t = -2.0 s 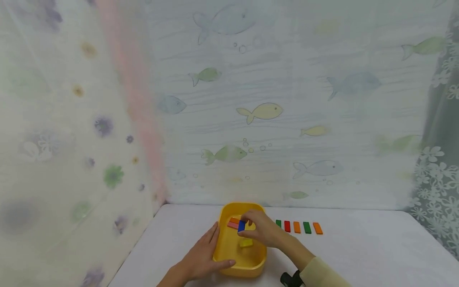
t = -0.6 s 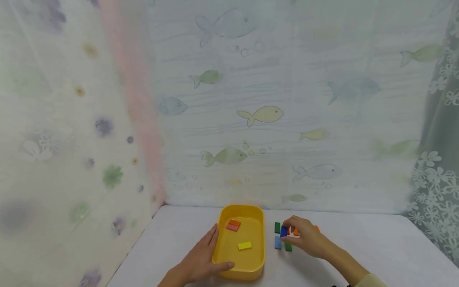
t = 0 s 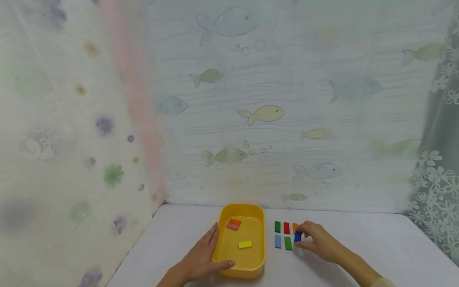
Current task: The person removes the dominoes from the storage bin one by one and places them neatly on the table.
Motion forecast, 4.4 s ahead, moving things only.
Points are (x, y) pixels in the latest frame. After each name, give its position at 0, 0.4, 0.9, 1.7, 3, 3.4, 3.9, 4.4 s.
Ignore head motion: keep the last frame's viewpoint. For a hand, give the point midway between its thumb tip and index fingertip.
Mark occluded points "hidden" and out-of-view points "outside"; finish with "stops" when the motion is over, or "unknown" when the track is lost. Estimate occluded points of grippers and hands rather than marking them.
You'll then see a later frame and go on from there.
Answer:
yellow domino: (245, 244) (245, 244) (245, 244) (245, 244) (240, 245) (235, 247) (232, 244) (230, 243)
right hand: (291, 240) (295, 246) (293, 245) (290, 240) (236, 243) (234, 242) (229, 246) (225, 247)

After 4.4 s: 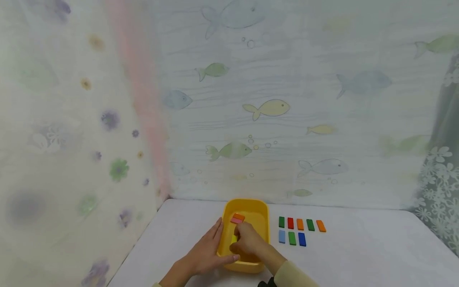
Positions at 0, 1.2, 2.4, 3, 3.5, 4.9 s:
yellow domino: (235, 238) (250, 228) (302, 230) (313, 237) (314, 240) hidden
right hand: (229, 242) (245, 228) (296, 233) (308, 240) (309, 242) (271, 225)

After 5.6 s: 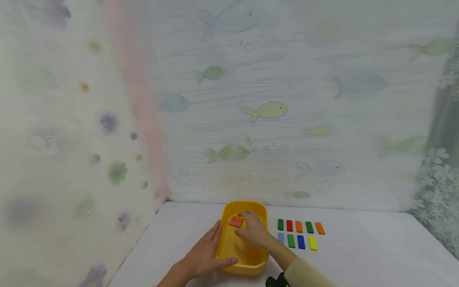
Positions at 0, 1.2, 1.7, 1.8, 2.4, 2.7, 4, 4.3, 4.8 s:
orange domino: (237, 219) (231, 227) (231, 231) (230, 231) (230, 233) (233, 231) (280, 225) (298, 227) (322, 236)
right hand: (234, 223) (229, 228) (228, 232) (228, 233) (228, 234) (231, 232) (274, 226) (292, 229) (316, 237)

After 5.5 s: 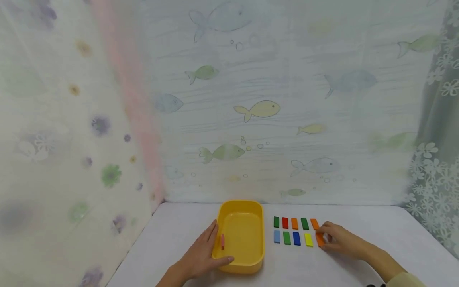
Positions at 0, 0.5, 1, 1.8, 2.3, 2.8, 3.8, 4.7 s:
pink domino: (222, 242) (222, 242) (222, 242) (222, 242) (222, 242) (222, 242) (223, 239) (228, 233)
right hand: (315, 241) (316, 240) (295, 238) (252, 240) (233, 241) (222, 239) (220, 242) (223, 234)

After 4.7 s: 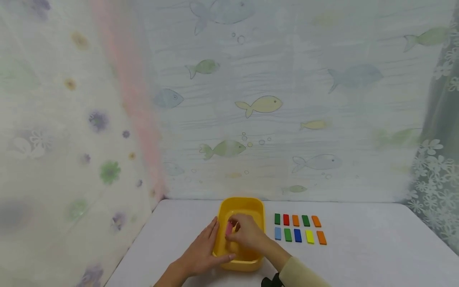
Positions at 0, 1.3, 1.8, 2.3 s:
pink domino: (229, 230) (284, 224) (313, 226) (330, 230)
right hand: (224, 232) (277, 225) (305, 227) (323, 231)

